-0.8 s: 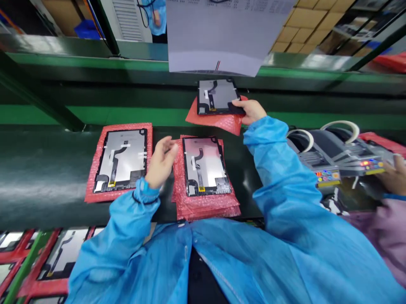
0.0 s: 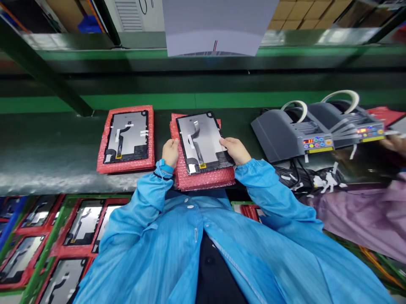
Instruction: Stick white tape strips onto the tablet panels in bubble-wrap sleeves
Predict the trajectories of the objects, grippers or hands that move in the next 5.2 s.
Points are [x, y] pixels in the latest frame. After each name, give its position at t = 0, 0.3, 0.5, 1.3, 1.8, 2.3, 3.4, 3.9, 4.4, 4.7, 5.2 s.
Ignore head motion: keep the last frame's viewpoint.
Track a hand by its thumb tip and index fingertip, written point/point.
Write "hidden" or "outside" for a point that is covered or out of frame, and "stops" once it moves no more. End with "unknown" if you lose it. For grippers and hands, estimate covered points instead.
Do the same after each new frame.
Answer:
white tape strip: hidden hidden hidden [249, 139] [198, 135] [197, 135] [198, 133] [198, 133] [198, 133] hidden hidden
white tape strip: hidden hidden hidden hidden hidden hidden hidden hidden [311, 157] [307, 157] [223, 143]
white tape strip: hidden hidden hidden hidden hidden hidden hidden [320, 158] [329, 157] [341, 157] [235, 126]
left hand: [179, 137]/[180, 145] [178, 143]/[177, 145] [177, 144]/[174, 137] [193, 142]/[197, 141] [194, 143]/[200, 141] [194, 143]/[200, 141] [193, 142]/[199, 136] [196, 138]/[197, 136] [202, 134]/[202, 131] [213, 137]/[212, 134] [225, 141]/[217, 146]
right hand: [214, 137]/[222, 146] [213, 145]/[218, 148] [230, 148]/[235, 151] [255, 140]/[256, 148] [200, 133]/[203, 136] [202, 134]/[202, 138] [252, 142]/[256, 154] [322, 153]/[317, 162] [318, 151]/[324, 162] [307, 154]/[331, 161] [224, 142]/[235, 132]

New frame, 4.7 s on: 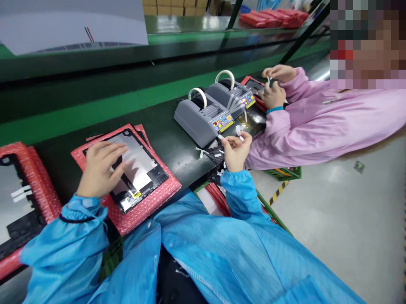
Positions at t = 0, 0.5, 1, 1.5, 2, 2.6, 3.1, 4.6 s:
tablet panel on red bubble-wrap sleeve: [129, 171] [129, 171] [129, 171] [129, 171] [129, 171] [129, 171] [129, 171] [80, 177]
white tape strip: [221, 138] [147, 158] [149, 153] [150, 155] [150, 157] [148, 158] [148, 158] [108, 160]
white tape strip: [239, 130] [152, 135] [154, 134] [154, 136] [154, 135] [147, 148] [148, 153] [107, 154]
left hand: [131, 157]/[132, 151] [147, 156]/[144, 162] [145, 155]/[143, 160] [145, 156]/[145, 161] [143, 157]/[140, 157] [139, 149]/[139, 154] [141, 152]/[141, 157] [14, 195]/[20, 200]
right hand: [219, 136]/[235, 134] [144, 159]/[154, 140] [145, 154]/[153, 138] [151, 155]/[154, 139] [148, 155]/[157, 138] [140, 146]/[148, 147] [148, 150]/[151, 151] [81, 154]/[95, 147]

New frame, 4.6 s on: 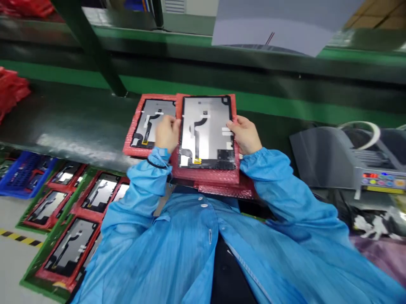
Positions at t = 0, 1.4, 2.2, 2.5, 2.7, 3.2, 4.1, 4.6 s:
tablet panel on red bubble-wrap sleeve: [206, 133] [156, 119] stops
white tape strip: [206, 117] [159, 108] stops
white tape strip: [227, 133] [173, 121] stops
white tape strip: [226, 129] [173, 118] stops
white tape strip: hidden hidden hidden hidden hidden hidden [362, 190] [393, 197]
right hand: [221, 119]/[223, 119] [365, 196]/[361, 197] [228, 131]/[227, 134] [225, 131]/[227, 135] [223, 133]/[231, 135] [284, 165]/[280, 180] [372, 184]/[356, 192] [383, 192]/[381, 203]

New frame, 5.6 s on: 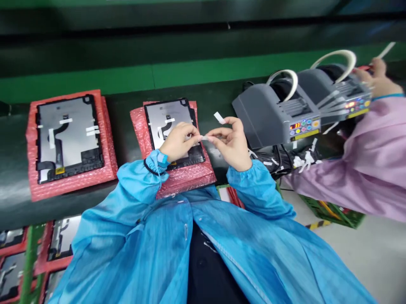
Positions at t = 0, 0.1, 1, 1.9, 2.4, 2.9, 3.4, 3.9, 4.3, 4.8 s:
tablet panel on red bubble-wrap sleeve: [174, 135] [174, 135] [174, 135] [174, 135] [174, 135] [174, 135] [174, 135] [170, 141] [171, 142] [119, 138]
white tape strip: [170, 121] [170, 121] [170, 121] [170, 121] [170, 121] [170, 121] [170, 121] [163, 126] [162, 128] [107, 119]
white tape strip: [204, 138] [200, 135] [196, 132] [192, 132] [192, 132] [192, 132] [192, 132] [186, 131] [188, 136] [148, 127]
white tape strip: [219, 117] [219, 115] [204, 114] [195, 124] [193, 126] [193, 128] [192, 128] [185, 127] [186, 132] [146, 122]
left hand: [202, 136]/[197, 141] [196, 134]/[192, 139] [191, 130]/[188, 135] [190, 120]/[187, 124] [188, 122]/[187, 128] [188, 125]/[185, 128] [170, 126]/[168, 121] [142, 139]/[141, 136] [141, 143]/[142, 147] [69, 142]/[73, 139]
right hand: [205, 136]/[223, 124] [204, 133]/[221, 121] [197, 130]/[206, 118] [192, 122]/[198, 126] [194, 124]/[197, 127] [196, 127]/[198, 129] [195, 123]/[199, 127] [187, 136]/[187, 123] [192, 126]/[192, 129] [136, 114]/[133, 114]

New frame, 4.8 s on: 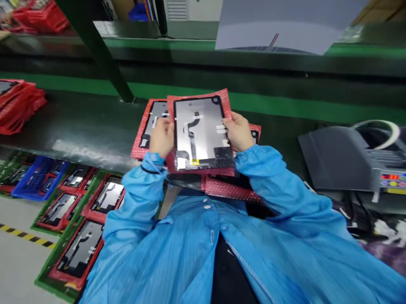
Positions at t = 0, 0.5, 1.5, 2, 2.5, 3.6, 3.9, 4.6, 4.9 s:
tablet panel on red bubble-wrap sleeve: [201, 133] [163, 126] [159, 122] stops
white tape strip: [198, 117] [163, 115] [165, 112] stops
white tape strip: [222, 132] [178, 127] [178, 124] stops
white tape strip: [221, 127] [178, 123] [180, 121] stops
white tape strip: hidden hidden hidden [379, 195] [367, 192] [259, 157] [253, 157] stops
white tape strip: hidden hidden [389, 196] outside outside [281, 145] [279, 147] [275, 148] [271, 149]
left hand: [169, 125]/[171, 124] [140, 124]/[142, 122] [234, 145]/[234, 142] [234, 150]/[235, 139] [257, 155]/[255, 151] [254, 155]/[248, 157] [249, 154]/[244, 157] stops
right hand: [219, 120]/[216, 119] [183, 123]/[184, 122] [398, 191]/[387, 202] [404, 197]/[402, 210] [374, 190]/outside [262, 154]/[280, 151] [262, 155]/[280, 152] [258, 156]/[275, 153] [253, 158]/[272, 153]

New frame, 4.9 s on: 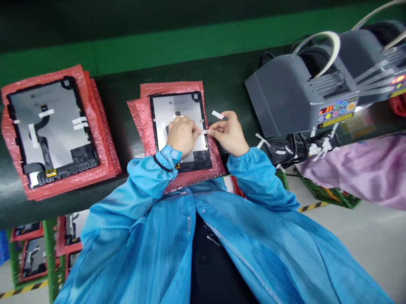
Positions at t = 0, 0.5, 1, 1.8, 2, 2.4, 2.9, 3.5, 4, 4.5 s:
white tape strip: [217, 114] [214, 117] [210, 121] [202, 128] [202, 129] [201, 130] [201, 130] [199, 129] [203, 129] [202, 132]
left hand: [199, 130]/[195, 136] [199, 133]/[195, 138] [196, 121]/[195, 122] [195, 125]/[194, 131] [195, 126]/[194, 131] [192, 127]/[193, 125] [163, 125]/[160, 120] [153, 130]/[145, 130] [155, 131]/[150, 132] [147, 126]/[135, 130]
right hand: [202, 132]/[219, 118] [201, 135]/[216, 119] [207, 122]/[215, 122] [205, 126]/[206, 128] [205, 127]/[206, 130] [211, 128]/[206, 126] [217, 134]/[207, 129] [211, 140]/[196, 130] [210, 132]/[210, 133] [201, 138]/[200, 133]

